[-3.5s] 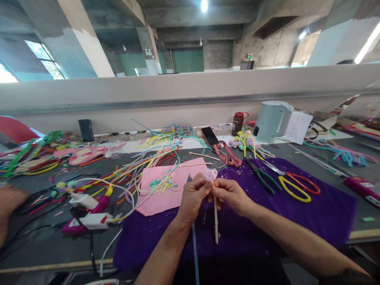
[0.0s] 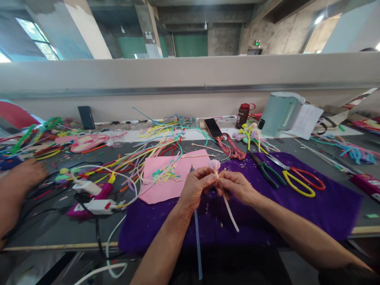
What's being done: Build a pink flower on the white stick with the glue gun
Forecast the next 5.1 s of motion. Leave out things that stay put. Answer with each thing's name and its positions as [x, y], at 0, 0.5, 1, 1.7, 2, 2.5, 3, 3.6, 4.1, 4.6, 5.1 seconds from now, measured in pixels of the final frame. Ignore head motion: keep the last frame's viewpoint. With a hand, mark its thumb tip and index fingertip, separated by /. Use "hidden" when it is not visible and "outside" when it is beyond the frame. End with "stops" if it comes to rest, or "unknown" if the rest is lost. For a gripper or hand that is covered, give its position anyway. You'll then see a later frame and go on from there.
pink flower on white stick: [221, 185] [221, 184] [225, 176] [226, 179] [227, 178] [227, 176] [224, 175] [223, 176] [221, 177] [219, 179] [219, 182]
left hand: [216, 177]/[216, 176] [216, 176]/[215, 178] [212, 170]/[208, 183] [213, 171]/[213, 176] [208, 167]/[207, 181] [216, 172]/[216, 177] [218, 175]/[218, 171] [217, 174]/[216, 174] [218, 175]/[217, 173] [216, 173]/[216, 173] [218, 174]/[218, 179]
right hand: [220, 180]/[219, 187] [220, 178]/[220, 184] [224, 172]/[221, 177] [223, 175]/[222, 179] [224, 175]/[223, 179] [225, 173]/[224, 176] [225, 173]/[223, 177] [224, 175]/[223, 178] [221, 178]/[221, 181] [219, 181]/[218, 182] [224, 174]/[221, 174]

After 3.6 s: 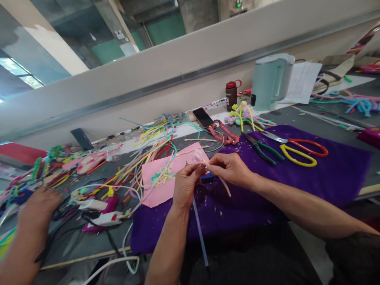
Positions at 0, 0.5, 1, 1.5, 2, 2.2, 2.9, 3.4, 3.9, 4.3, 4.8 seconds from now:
pink flower on white stick: [210, 169] [208, 171] [206, 173] [206, 177] [206, 177] [207, 176] [207, 176] [207, 175] [206, 175] [202, 176] [203, 179]
right hand: [210, 168]/[210, 171] [208, 172]/[210, 174] [206, 176]/[207, 176] [208, 168]/[206, 168] [208, 166]/[209, 168] [208, 165]/[210, 169] [209, 166]/[206, 167] [208, 167]/[204, 165] [210, 169]/[206, 167] [211, 164]/[208, 165] [213, 160]/[212, 169]

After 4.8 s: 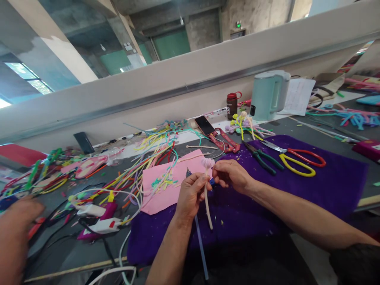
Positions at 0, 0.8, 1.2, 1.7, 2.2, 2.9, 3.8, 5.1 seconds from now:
pink flower on white stick: [206, 185] [210, 186] [211, 185] [210, 184] [209, 190] [207, 189] [209, 190] [222, 181]
left hand: [206, 177]/[209, 181] [211, 177]/[212, 183] [211, 177]/[213, 182] [211, 177]/[211, 181] [210, 177]/[212, 181] [206, 176]/[210, 179] [209, 178]/[211, 181] [214, 182]/[211, 184]
right hand: [215, 166]/[214, 176] [212, 172]/[212, 175] [212, 172]/[214, 174] [211, 175]/[204, 172] [214, 168]/[210, 171] [212, 169]/[214, 173] [212, 172]/[211, 173] [215, 168]/[218, 171]

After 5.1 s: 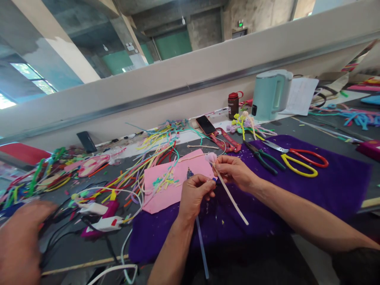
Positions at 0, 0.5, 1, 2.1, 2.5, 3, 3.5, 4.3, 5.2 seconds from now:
pink flower on white stick: [223, 180] [226, 170] [221, 182] [210, 187] [213, 185] [214, 185] [214, 185] [217, 189] [212, 184]
left hand: [215, 182]/[211, 184] [216, 182]/[220, 169] [209, 176]/[211, 179] [204, 175]/[206, 175] [207, 177]/[205, 174] [205, 176]/[206, 177] [203, 176]/[206, 175] [203, 176]/[207, 173] [206, 178]/[206, 176]
right hand: [216, 168]/[219, 170] [222, 160]/[224, 162] [214, 172]/[216, 174] [207, 183]/[209, 184] [207, 182]/[210, 184] [208, 184]/[210, 186] [209, 180]/[210, 184] [210, 181]/[212, 186] [209, 184]/[210, 186]

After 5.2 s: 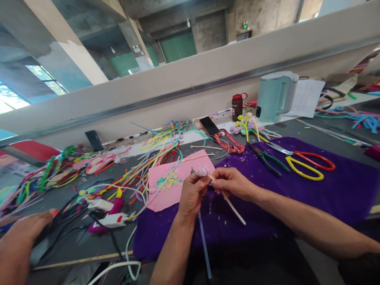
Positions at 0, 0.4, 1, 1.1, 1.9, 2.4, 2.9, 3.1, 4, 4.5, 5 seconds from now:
pink flower on white stick: [216, 184] [218, 186] [207, 180] [202, 178] [224, 178] [223, 183] [219, 185] [218, 186] [219, 187] [218, 189] [214, 182]
left hand: [210, 178]/[209, 176] [211, 179]/[212, 175] [199, 172]/[200, 173] [196, 171]/[197, 172] [203, 173]/[205, 179] [206, 176]/[209, 175] [209, 180]/[211, 174] [208, 179]/[210, 175] [210, 180]/[211, 173] [210, 180]/[209, 180] [210, 180]/[210, 176]
right hand: [213, 184]/[214, 186] [213, 180]/[215, 188] [212, 182]/[215, 187] [212, 179]/[216, 184] [218, 168]/[217, 176] [216, 176]/[217, 183] [213, 182]/[216, 191] [213, 184]/[217, 193] stops

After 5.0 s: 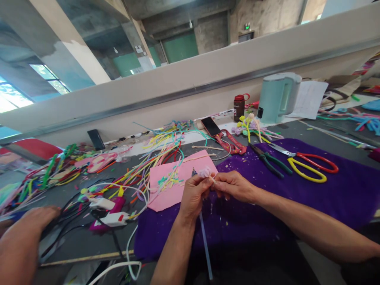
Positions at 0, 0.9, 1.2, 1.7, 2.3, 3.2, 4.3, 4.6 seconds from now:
left hand: [212, 180]/[213, 176] [213, 181]/[208, 184] [214, 182]/[208, 182] [212, 180]/[209, 182] [211, 178]/[210, 174] [211, 177]/[211, 173] [210, 179]/[211, 173] [212, 182]/[209, 182]

